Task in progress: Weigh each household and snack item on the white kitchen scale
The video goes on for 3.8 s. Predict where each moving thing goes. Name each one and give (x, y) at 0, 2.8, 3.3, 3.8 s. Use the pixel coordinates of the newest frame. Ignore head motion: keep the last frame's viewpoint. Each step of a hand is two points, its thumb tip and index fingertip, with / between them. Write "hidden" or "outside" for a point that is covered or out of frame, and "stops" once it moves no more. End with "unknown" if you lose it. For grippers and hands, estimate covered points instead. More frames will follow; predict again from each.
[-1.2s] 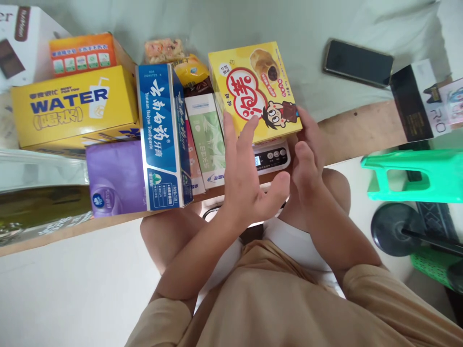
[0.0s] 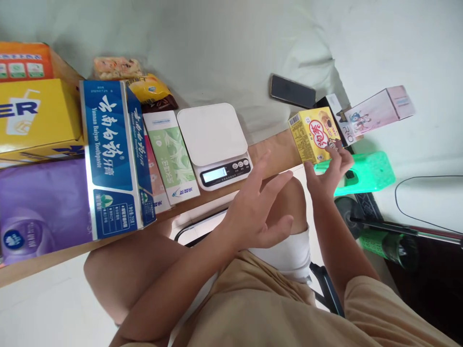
blue Yunnan Baiyao toothpaste box: (116, 157) (193, 133) (215, 161) (215, 161)
left hand: (291, 222)/(293, 176) (233, 178)/(240, 154) (170, 188)/(158, 126) (197, 203)/(183, 142)

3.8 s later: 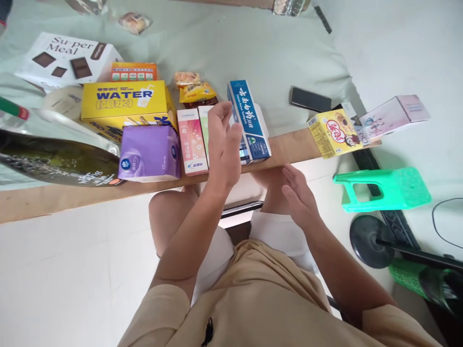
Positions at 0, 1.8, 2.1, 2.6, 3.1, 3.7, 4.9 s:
blue Yunnan Baiyao toothpaste box: (249, 120) (382, 106) (367, 115) (363, 114) stops
green and white toothpaste box: (205, 127) (205, 127) (205, 127) (205, 127) (205, 127) (212, 135) (243, 121)
left hand: (242, 122)/(232, 105) (293, 168)/(291, 158) (296, 164)/(291, 156) (278, 163)/(273, 155) (213, 169)/(205, 154) (232, 173)/(221, 155) (258, 168)/(241, 133)
right hand: (282, 185)/(283, 165) (377, 135)/(391, 122) (365, 139)/(375, 126) (367, 137)/(370, 127) (285, 164)/(282, 149) unknown

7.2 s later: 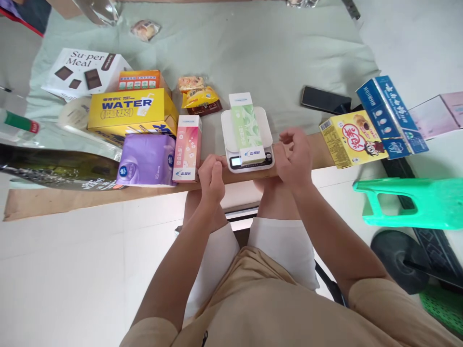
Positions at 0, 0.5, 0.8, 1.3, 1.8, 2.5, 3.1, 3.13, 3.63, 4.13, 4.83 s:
green and white toothpaste box: (247, 127) (274, 120) (431, 86) (416, 109) (405, 108) stops
pink and white toothpaste box: (187, 147) (187, 147) (187, 147) (187, 147) (187, 147) (186, 148) (196, 152) (197, 152) (241, 121) (245, 123) (245, 123)
left hand: (218, 159)/(225, 170) (217, 162)/(224, 174) (219, 160)/(226, 172) (220, 156)/(226, 169) (222, 160)/(227, 173) (193, 201)/(200, 180) (203, 190)/(198, 172) (206, 193)/(200, 173) (260, 169)/(244, 144) (205, 154)/(211, 169) (202, 153)/(206, 174)
right hand: (272, 144)/(276, 137) (282, 143)/(283, 114) (408, 123)/(440, 89) (405, 131)/(418, 108) (352, 141)/(362, 122) (193, 190)/(189, 174) (201, 193)/(202, 169) (203, 194)/(203, 170) (249, 165)/(246, 144) unknown

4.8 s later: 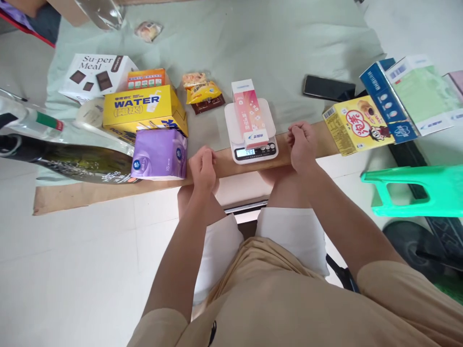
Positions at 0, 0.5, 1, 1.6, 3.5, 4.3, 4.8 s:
pink and white toothpaste box: (250, 113) (245, 104) (381, 92) (370, 102) (374, 110) stops
purple tissue pack: (160, 154) (160, 154) (160, 154) (160, 154) (246, 105) stops
right hand: (292, 121)/(290, 132) (240, 133)/(245, 109) (373, 123)/(382, 95) (342, 132)/(344, 115) (278, 119)/(274, 104) (302, 129)/(292, 139) (300, 127)/(290, 138)

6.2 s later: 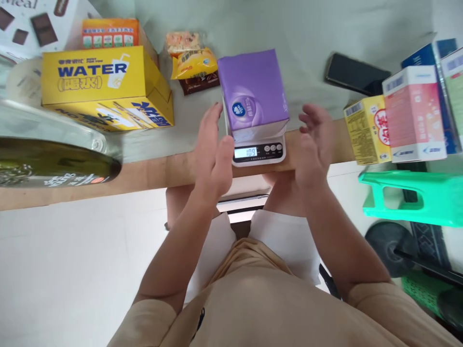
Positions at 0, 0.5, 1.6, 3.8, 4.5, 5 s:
purple tissue pack: (253, 94) (343, 109) (370, 119) (354, 126) stops
yellow WATER carton: (105, 87) hidden hidden (266, 76) (268, 83) (268, 83)
left hand: (218, 138)/(224, 105) (352, 179)/(333, 125) (367, 176)/(352, 137) unknown
right hand: (300, 135)/(303, 107) (356, 159)/(351, 129) (393, 169)/(401, 149) (331, 99)/(303, 80) (310, 153)/(304, 144) (303, 150)/(293, 151)

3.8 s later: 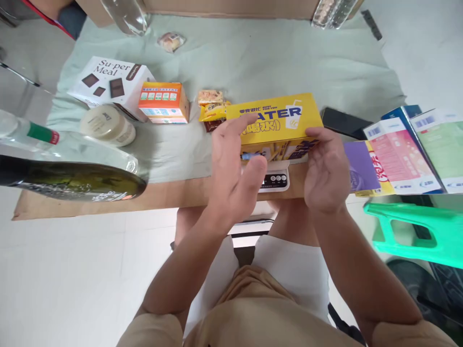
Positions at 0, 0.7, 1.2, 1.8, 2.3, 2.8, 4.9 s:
right hand: (323, 151)/(303, 135) (312, 186)/(306, 177) (306, 182)/(297, 181) (304, 180)/(293, 183) (303, 180)/(293, 184) (350, 175)/(330, 168) (323, 62)/(339, 45)

